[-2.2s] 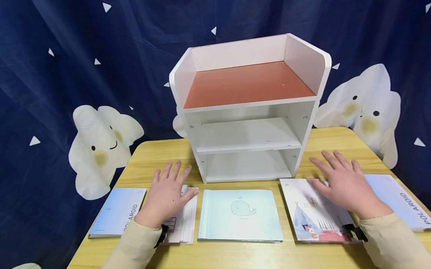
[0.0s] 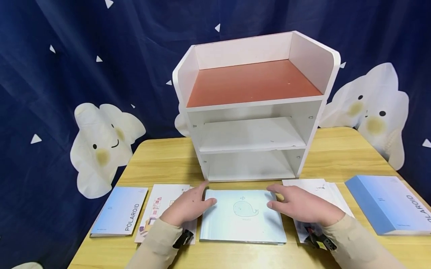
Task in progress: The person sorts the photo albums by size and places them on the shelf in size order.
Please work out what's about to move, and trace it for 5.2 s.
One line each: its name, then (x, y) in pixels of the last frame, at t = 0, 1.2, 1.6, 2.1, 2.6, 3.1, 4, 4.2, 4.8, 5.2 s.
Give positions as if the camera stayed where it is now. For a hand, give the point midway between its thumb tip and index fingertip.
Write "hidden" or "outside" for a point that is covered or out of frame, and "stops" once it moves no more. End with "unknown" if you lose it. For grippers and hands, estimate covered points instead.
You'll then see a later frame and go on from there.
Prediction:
pale blue whale photo album: (242, 216) (240, 207) (238, 205) (235, 204) (236, 202) (240, 192) (259, 138) (264, 121) (264, 108) (260, 101)
left hand: (211, 190) (209, 186) (208, 185) (206, 186) (205, 181) (198, 169) (190, 146) (194, 131) (203, 121) (207, 121)
right hand: (266, 196) (269, 187) (267, 187) (269, 187) (270, 180) (267, 187) (306, 133) (315, 114) (310, 109) (310, 109)

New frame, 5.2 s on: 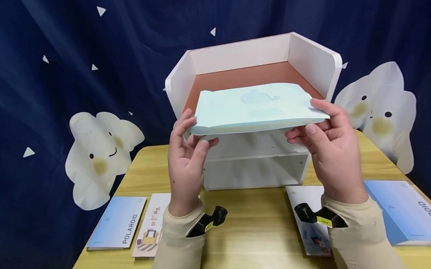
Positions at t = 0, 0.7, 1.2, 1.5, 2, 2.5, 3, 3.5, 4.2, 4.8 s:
pale blue whale photo album: (257, 108) (253, 102) (252, 102) (250, 100) (250, 99) (249, 92) (248, 89) stops
left hand: (201, 129) (218, 137) (220, 142) (223, 145) (232, 147) (234, 141) (234, 137) (247, 152) (283, 184) (293, 205)
right hand: (311, 114) (319, 120) (272, 135) (274, 132) (268, 134) unknown

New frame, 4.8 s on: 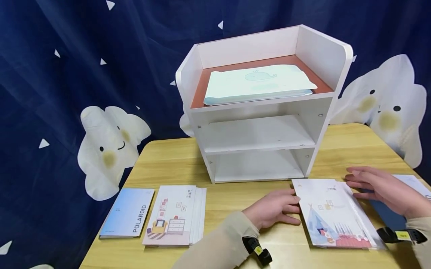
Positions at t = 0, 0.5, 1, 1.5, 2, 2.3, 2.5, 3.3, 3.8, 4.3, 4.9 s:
white album with tent illustration: (333, 213) (336, 217) (336, 214) (324, 208) (317, 206) (314, 207) (306, 208) (261, 209) (255, 202) (256, 201) (246, 166)
left hand: (300, 198) (308, 208) (311, 205) (300, 197) (300, 197) (296, 202) (288, 203) (247, 197) (239, 193) (238, 191) (220, 160)
right hand: (350, 171) (346, 173) (342, 177) (338, 180) (331, 179) (328, 180) (324, 184) (285, 190) (276, 198) (276, 199) (268, 164)

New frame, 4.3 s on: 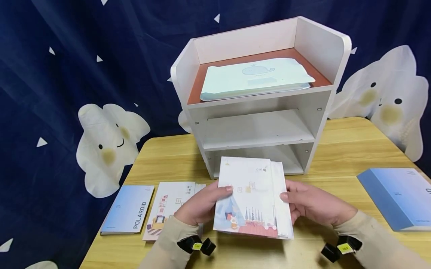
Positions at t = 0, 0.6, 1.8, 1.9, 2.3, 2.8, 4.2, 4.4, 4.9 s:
white album with tent illustration: (253, 197) (244, 162) (235, 151) (234, 150) (234, 138) (232, 137) (230, 129) stops
left hand: (237, 187) (218, 157) (210, 151) stops
right hand: (275, 195) (267, 160) (254, 192) (253, 190) (245, 180) (266, 168) (268, 165) (269, 166) (267, 170)

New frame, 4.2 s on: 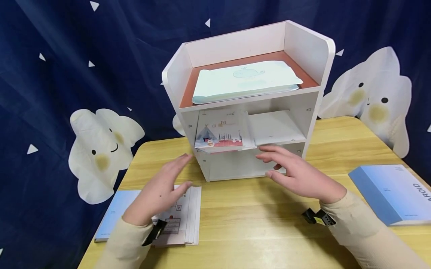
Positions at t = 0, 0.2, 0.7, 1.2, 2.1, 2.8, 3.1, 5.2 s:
white album with living room illustration: (176, 218) (176, 218) (170, 215) (179, 214) (241, 215) (254, 212) (256, 213) (280, 151)
left hand: (190, 169) (167, 170) (160, 193) (169, 195) (221, 193) (231, 203) (235, 204) (252, 146)
right hand: (261, 166) (261, 167) (260, 171) (260, 174) (272, 189) (286, 189) (285, 190) unknown

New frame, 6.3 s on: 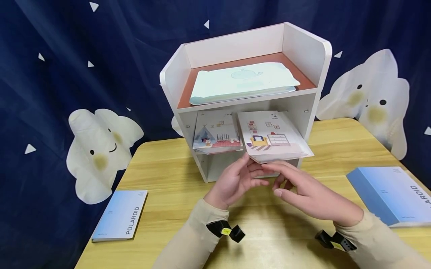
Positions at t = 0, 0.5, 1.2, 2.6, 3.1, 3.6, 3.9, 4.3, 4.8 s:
white album with living room illustration: (272, 136) (271, 136) (270, 131) (269, 126) stops
thick blue Polaroid album: (391, 196) (391, 196) (391, 196) (391, 196) (377, 199) (370, 200) (346, 202) (304, 208) (276, 210)
left hand: (258, 153) (268, 182) (263, 170) (261, 170) (257, 173) (254, 175) (252, 180) (250, 183) (245, 184)
right hand: (268, 179) (287, 169) (287, 166) unknown

